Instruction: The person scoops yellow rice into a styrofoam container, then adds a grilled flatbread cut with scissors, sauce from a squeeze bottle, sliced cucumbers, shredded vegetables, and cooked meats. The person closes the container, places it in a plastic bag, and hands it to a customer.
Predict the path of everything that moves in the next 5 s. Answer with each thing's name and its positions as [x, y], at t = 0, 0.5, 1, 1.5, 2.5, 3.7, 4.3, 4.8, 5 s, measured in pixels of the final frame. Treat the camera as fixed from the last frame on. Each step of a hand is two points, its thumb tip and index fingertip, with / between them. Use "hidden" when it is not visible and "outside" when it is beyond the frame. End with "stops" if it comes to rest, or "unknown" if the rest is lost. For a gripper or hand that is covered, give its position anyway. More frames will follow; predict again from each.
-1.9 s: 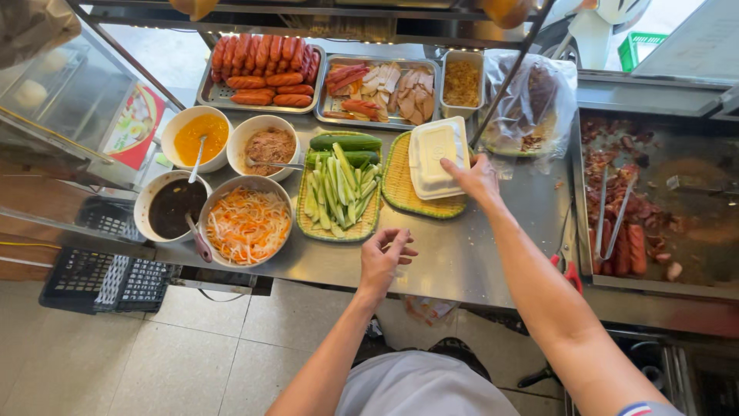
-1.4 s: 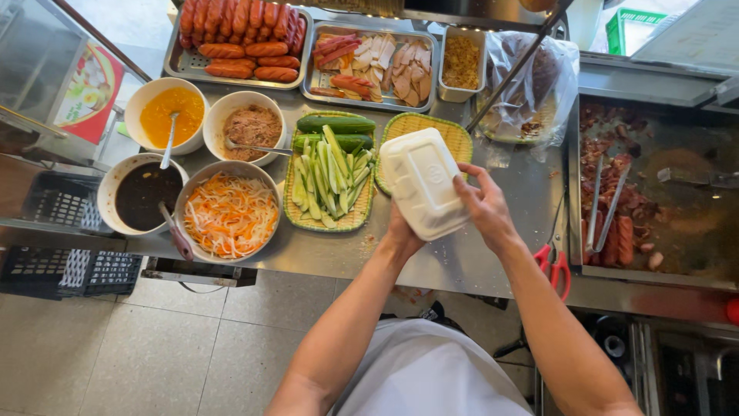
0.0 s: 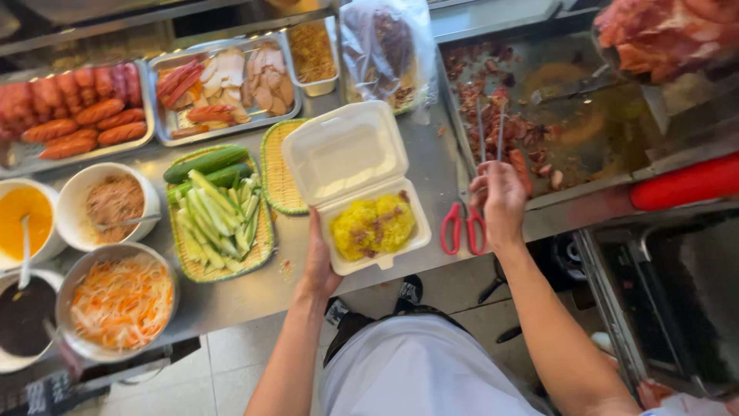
white styrofoam clamshell container: [356, 188] [439, 161] [411, 173] [406, 182] [397, 180] [422, 169] [399, 178] [388, 182] [388, 182]
red squeeze bottle: [688, 183] [729, 182] [738, 176] [538, 240] [547, 199] [671, 194] [629, 201] stops
red-handled scissors: [462, 213] [462, 213] [462, 213] [462, 213] [462, 213] [462, 213] [462, 216] [467, 201] [452, 199]
left hand: [312, 208]/[346, 195] [376, 172]/[409, 167] [360, 180]/[392, 172] [366, 187]/[401, 181] [359, 191]/[400, 182] [364, 178]/[398, 171] [353, 186]/[359, 194] [266, 206]/[267, 206] [246, 197]/[235, 207]
right hand: [494, 165]/[481, 169] outside/[683, 164] outside/[687, 165] [518, 238]/[556, 195] [540, 208]/[581, 177] [682, 196]/[586, 202] [459, 238]/[472, 221] [470, 219]/[482, 196] [459, 218]/[466, 195]

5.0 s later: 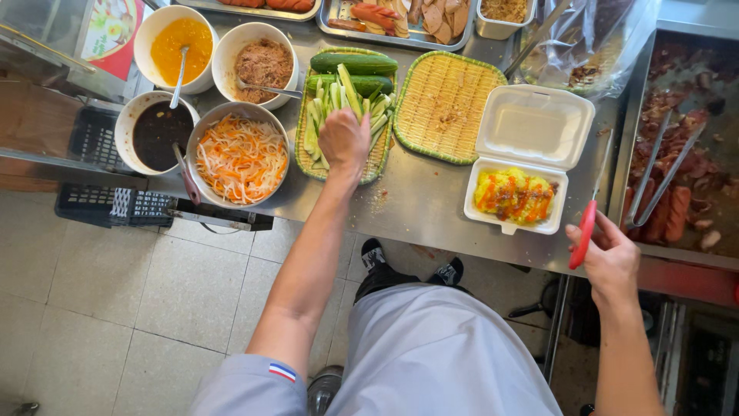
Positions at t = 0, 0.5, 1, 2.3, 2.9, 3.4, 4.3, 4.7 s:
white styrofoam clamshell container: [528, 159] [528, 159] [528, 159] [528, 159] [528, 159] [528, 159] [534, 150] [507, 127]
metal tongs: [658, 173] [658, 173] [658, 173] [658, 173] [658, 173] [658, 173] [670, 173] [683, 162]
red-handled scissors: [590, 208] [551, 198] [477, 197] [544, 272] [534, 269] [583, 250] [577, 238] [577, 238]
cucumber stick: hidden [350, 93] [350, 94] [500, 187] [506, 199] [507, 194] [513, 188] [496, 168]
left hand: [368, 115]/[354, 120] [355, 116]/[349, 118] [344, 117]/[339, 112] [479, 195]/[478, 196] [495, 198]/[489, 204] [463, 177]/[454, 184] [465, 160]/[492, 159] [436, 154]/[469, 142]
right hand: [569, 230]/[586, 211] [540, 227]/[559, 191] [476, 224]/[484, 193] [549, 289]/[517, 280] [534, 288]/[512, 274] [558, 263]/[594, 257] [616, 195]/[608, 193] [660, 185]/[705, 165]

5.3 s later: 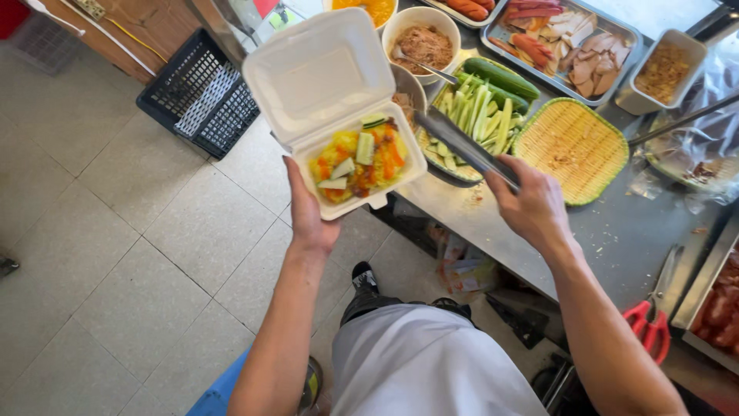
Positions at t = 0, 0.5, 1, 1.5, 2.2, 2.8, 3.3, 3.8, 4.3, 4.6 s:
white styrofoam clamshell container: [335, 118] [283, 136] [309, 105] [331, 89] [366, 86] [304, 92] [326, 76] [381, 67] [447, 65] [458, 60]
metal tongs: [468, 149] [408, 120] [455, 72] [456, 129] [487, 134] [454, 127] [439, 155] [499, 164] [575, 119] [619, 124]
cucumber stick: [356, 157] [304, 168] [330, 135] hidden hidden hidden hidden hidden hidden hidden
bunch of shredded carrot and radish: hidden [360, 102] [333, 48] [356, 124] [389, 123] [333, 125] [359, 105] [412, 98] [465, 108] [469, 102]
left hand: [286, 163]/[322, 141] [241, 172]/[277, 152] [267, 142]/[299, 123] [282, 126]/[321, 107] [311, 114]/[353, 102] [259, 132]/[294, 111] [285, 115]/[320, 96] [333, 101]/[364, 88] [393, 100]/[423, 86] [403, 95]/[431, 84]
right hand: [489, 178]/[499, 160] [422, 137]/[428, 122] [481, 96]/[480, 64] [479, 157]/[487, 122] [509, 162]/[520, 127] [471, 154]/[481, 126] [458, 174]/[464, 141] [519, 189]/[532, 155] [594, 160]/[615, 125] [626, 143]/[648, 131]

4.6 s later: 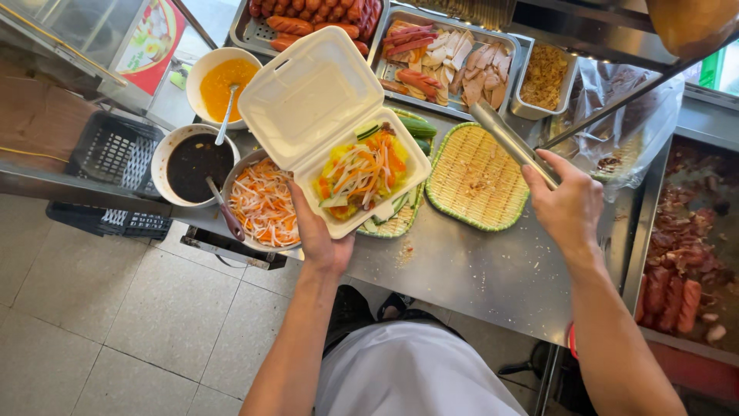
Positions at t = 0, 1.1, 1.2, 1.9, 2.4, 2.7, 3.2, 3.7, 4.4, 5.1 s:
white styrofoam clamshell container: [335, 134] [358, 119] [362, 118] [291, 110] [291, 111] [299, 114] [316, 128] [477, 235] stops
metal tongs: [514, 144] [453, 173] [430, 195] [438, 75] [441, 74] [445, 94] [459, 105] [637, 285] [575, 294] [575, 264]
bunch of shredded carrot and radish: [364, 166] [378, 161] [390, 150] [328, 140] [328, 140] [334, 142] [347, 163] [481, 271] stops
slice of pork roll: hidden [388, 126] [365, 157] [297, 153] [296, 152] [302, 154] [316, 171] [460, 266] [465, 274] [465, 274]
red sausage strips: [418, 82] [418, 82] [418, 82] [418, 82] [406, 73] [412, 80] [415, 77] [584, 225] [502, 258] [467, 257]
left hand: [291, 184]/[321, 157] [316, 154]/[350, 138] [319, 153]/[353, 138] [256, 159]/[290, 137] [255, 161]/[290, 140] [263, 161]/[298, 141] [274, 166]/[310, 150] [421, 233]/[446, 236] [429, 232]/[413, 218] [449, 243]/[449, 237]
right hand: [524, 165]/[541, 146] [494, 211]/[499, 190] [471, 227]/[478, 205] [454, 99]/[459, 80] [463, 93]/[465, 76] [461, 116]/[464, 96] [483, 128]/[491, 113] [649, 318]/[662, 300] [589, 307]/[578, 284] [559, 291]/[583, 275]

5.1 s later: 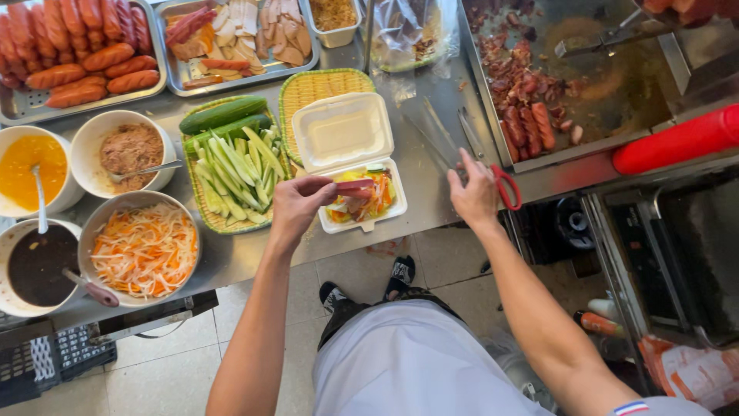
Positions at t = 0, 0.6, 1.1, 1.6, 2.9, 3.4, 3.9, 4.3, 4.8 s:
white styrofoam clamshell container: [349, 163] [349, 163] [349, 163] [349, 163] [358, 152] [319, 155] [332, 145] [397, 122] [438, 95]
metal tongs: [438, 139] [424, 145] [424, 145] [424, 145] [424, 145] [424, 145] [417, 138] [510, 98] [572, 66]
red-handled scissors: [493, 173] [480, 185] [407, 248] [401, 243] [426, 161] [414, 175] [409, 193] stops
slice of pork roll: [354, 205] [354, 205] [354, 205] [354, 205] [359, 196] [315, 201] [325, 191] [399, 164] [447, 130]
red sausage strips: [352, 187] [349, 182] [357, 175] [349, 183] [366, 180] [333, 181] [346, 173] [411, 149] [454, 118]
left hand: [333, 185]/[334, 180] [327, 178]/[328, 174] [337, 176]/[338, 171] [331, 181]/[332, 178] [315, 179]/[331, 179] [278, 186]/[312, 172] [284, 175]/[317, 162] [346, 152]/[376, 140] [390, 129]/[418, 120]
right hand: [450, 170]/[461, 146] [474, 208]/[487, 191] [421, 252]/[394, 265] [409, 249]/[388, 257] [413, 171]/[419, 156] [399, 189]/[426, 167] [424, 166]/[443, 147] [505, 128]/[523, 108] [565, 95]/[571, 79]

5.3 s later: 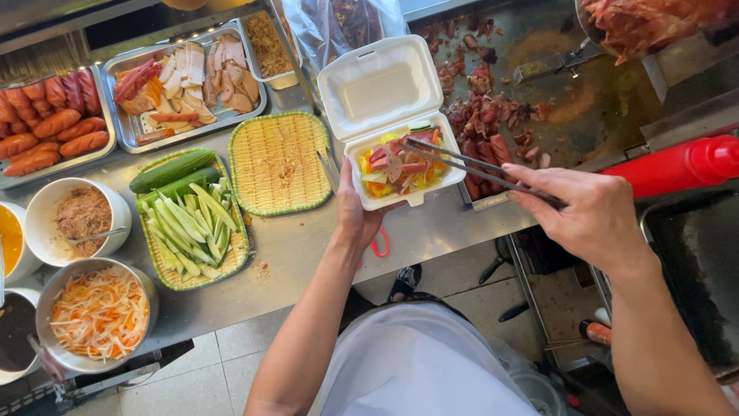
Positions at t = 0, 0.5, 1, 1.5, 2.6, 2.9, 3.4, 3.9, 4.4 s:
white styrofoam clamshell container: [389, 125] [387, 123] [377, 126] [382, 124] [387, 112] [385, 114] [354, 141] [222, 188] [194, 220]
metal tongs: [483, 171] [491, 147] [490, 82] [513, 86] [493, 199] [515, 170] [485, 182] [292, 170] [151, 250]
red sausage strips: [401, 149] [395, 149] [389, 153] [393, 149] [398, 136] [398, 142] [367, 169] [244, 220] [207, 259]
bunch of grilled meat pieces: [410, 148] [405, 163] [396, 168] [401, 166] [405, 157] [404, 163] [376, 189] [253, 232] [214, 276]
left hand: [344, 155]/[384, 144] [339, 156]/[379, 144] [332, 160]/[370, 145] [335, 159]/[373, 143] [340, 152]/[380, 137] [339, 158]/[377, 141] [305, 192]/[345, 165] [174, 254]/[217, 215] [133, 275]/[177, 243]
right hand: [512, 195]/[511, 163] [517, 179]/[524, 145] [495, 99]/[507, 79] [531, 111]/[532, 92] [530, 224]/[519, 183] [548, 199]/[547, 158] [528, 191]/[517, 154] [371, 170]/[351, 128] [256, 223]/[236, 198]

